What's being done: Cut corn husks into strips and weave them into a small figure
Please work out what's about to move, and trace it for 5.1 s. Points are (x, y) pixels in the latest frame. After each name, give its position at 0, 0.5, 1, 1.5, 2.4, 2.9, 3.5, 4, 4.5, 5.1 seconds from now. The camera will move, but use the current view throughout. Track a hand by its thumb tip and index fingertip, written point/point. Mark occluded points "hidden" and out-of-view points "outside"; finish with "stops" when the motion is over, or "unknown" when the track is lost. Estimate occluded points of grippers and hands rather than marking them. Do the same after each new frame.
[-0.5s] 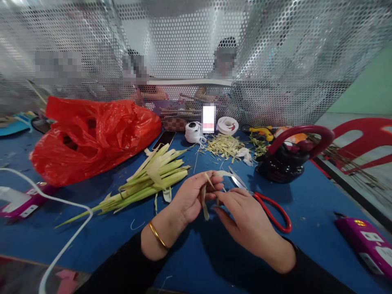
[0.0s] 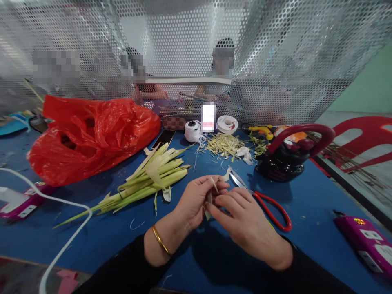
woven corn husk strip figure: (213, 189) (223, 190) (227, 189) (228, 191) (221, 186) (230, 195) (231, 194) (226, 193) (226, 191) (225, 189)
left hand: (219, 177)/(221, 179) (229, 180)/(229, 186) (229, 181)/(230, 186) (232, 187)/(231, 196) (224, 185)/(221, 189) (237, 197)/(232, 203) (236, 193)/(236, 201) (229, 192)/(227, 194) (228, 193)/(228, 195) (227, 188)/(227, 189)
right hand: (217, 209)/(206, 205) (234, 187)/(229, 191) (233, 182)/(232, 192) (235, 183)/(236, 190) (229, 195)/(219, 194) (231, 187)/(233, 194) (231, 187)/(237, 196) (253, 170)/(237, 185) (262, 179)/(253, 176) (237, 181)/(234, 185)

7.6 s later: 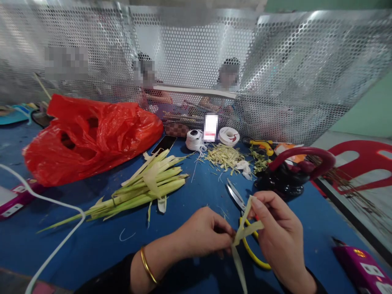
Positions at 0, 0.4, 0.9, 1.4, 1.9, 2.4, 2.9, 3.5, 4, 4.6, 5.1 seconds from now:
woven corn husk strip figure: (238, 238) (236, 236) (231, 224) (217, 201) (223, 207) (229, 214) (229, 216) (231, 219) (234, 221) (228, 212) (226, 211)
left hand: (228, 244)/(242, 253) (234, 239)/(238, 248) (237, 216)/(236, 232) (220, 191)/(220, 205) (225, 196)/(226, 211) (230, 207)/(227, 228) (230, 210)/(227, 230) (232, 210)/(229, 216) (234, 212)/(230, 219) (227, 205)/(225, 219) (224, 200)/(220, 220)
right hand: (253, 199)/(251, 205) (241, 194)/(240, 203) (240, 194)/(237, 198) (225, 211)/(229, 229) (230, 200)/(225, 205) (235, 195)/(235, 206) (234, 199)/(232, 209) (235, 199)/(236, 212) (242, 197)/(240, 208) (231, 202)/(230, 216) (233, 202)/(230, 213)

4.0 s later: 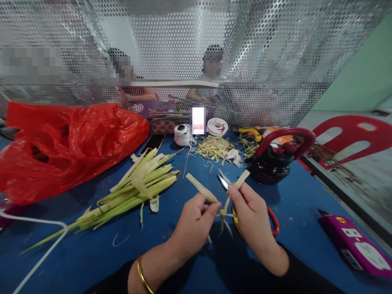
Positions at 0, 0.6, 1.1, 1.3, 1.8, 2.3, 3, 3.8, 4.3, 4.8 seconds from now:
woven corn husk strip figure: (222, 211) (216, 203) (215, 203) (217, 202) (220, 204) (216, 203) (212, 201) (212, 199) (219, 204) (219, 203)
left hand: (222, 202)/(219, 210) (215, 197)/(215, 210) (211, 192)/(210, 212) (215, 192)/(213, 204) (218, 199)/(217, 217) (215, 194)/(210, 213) (213, 192)/(209, 210) (212, 187)/(212, 198) (231, 213)/(224, 210) (224, 200)/(221, 212)
right hand: (229, 186)/(228, 197) (218, 193)/(219, 207) (220, 192)/(220, 203) (221, 192)/(221, 204) (223, 192)/(224, 205) (217, 193)/(220, 207) (213, 197)/(217, 206) (217, 190)/(217, 194) (219, 190)/(220, 191) (220, 190)/(220, 197)

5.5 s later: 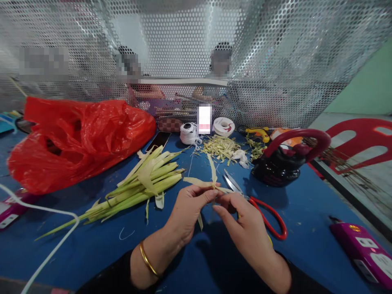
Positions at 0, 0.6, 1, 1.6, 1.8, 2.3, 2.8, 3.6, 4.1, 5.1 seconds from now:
woven corn husk strip figure: (214, 186) (217, 192) (215, 192) (216, 191) (220, 193) (218, 194) (218, 194) (223, 200) (224, 199) (221, 194)
left hand: (222, 191)/(221, 186) (221, 194)/(221, 194) (220, 193)/(220, 195) (221, 192)/(221, 191) (224, 197)/(225, 194) (224, 192)/(222, 200) (221, 192)/(220, 199) (227, 194)/(221, 210) (229, 197)/(226, 208) (225, 199)/(225, 201)
right hand: (218, 205)/(219, 210) (215, 206)/(222, 221) (215, 209)/(225, 225) (229, 202)/(222, 203) (232, 189)/(226, 182) (225, 195)/(223, 203) (227, 194)/(226, 206) (224, 192)/(225, 201) (225, 189)/(226, 200) (224, 191)/(223, 199)

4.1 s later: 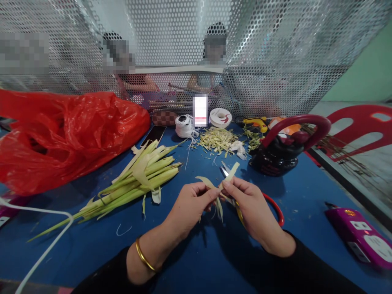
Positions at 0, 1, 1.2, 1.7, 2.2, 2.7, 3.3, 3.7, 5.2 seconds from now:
woven corn husk strip figure: (220, 191) (217, 187) (219, 188) (216, 192) (215, 192) (219, 191) (212, 185) (208, 185) (216, 187)
left hand: (225, 189)/(223, 200) (221, 191)/(221, 194) (223, 192)/(225, 197) (215, 184)/(215, 206) (216, 182)/(215, 201) (225, 188)/(222, 198) (215, 182)/(217, 183) (213, 180)/(209, 178) (217, 181)/(219, 186)
right hand: (221, 181)/(223, 193) (220, 184)/(220, 191) (218, 184)/(218, 192) (218, 189)/(218, 198) (219, 188)/(218, 195) (224, 181)/(226, 193) (216, 185)/(218, 196) (213, 192)/(211, 191) (213, 197)/(217, 194)

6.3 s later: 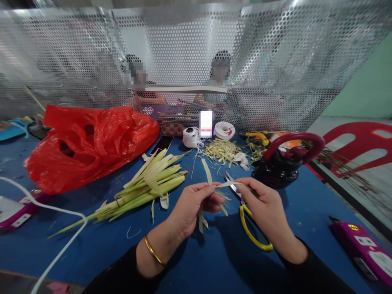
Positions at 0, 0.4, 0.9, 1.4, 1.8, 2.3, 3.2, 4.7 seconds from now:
woven corn husk strip figure: (215, 189) (215, 189) (211, 189) (222, 204) (227, 203) (213, 196) (219, 201) (221, 196)
left hand: (216, 185)/(223, 186) (215, 186)/(222, 187) (210, 180)/(215, 181) (230, 198)/(231, 207) (234, 208)/(234, 217) (217, 186)/(221, 187) (225, 193)/(227, 196) (222, 186)/(225, 188)
right hand: (236, 185)/(232, 186) (238, 184)/(237, 174) (222, 203)/(225, 220) (235, 190)/(234, 201) (226, 201)/(230, 209) (220, 217)/(211, 214) (229, 204)/(225, 209) (230, 189)/(232, 201)

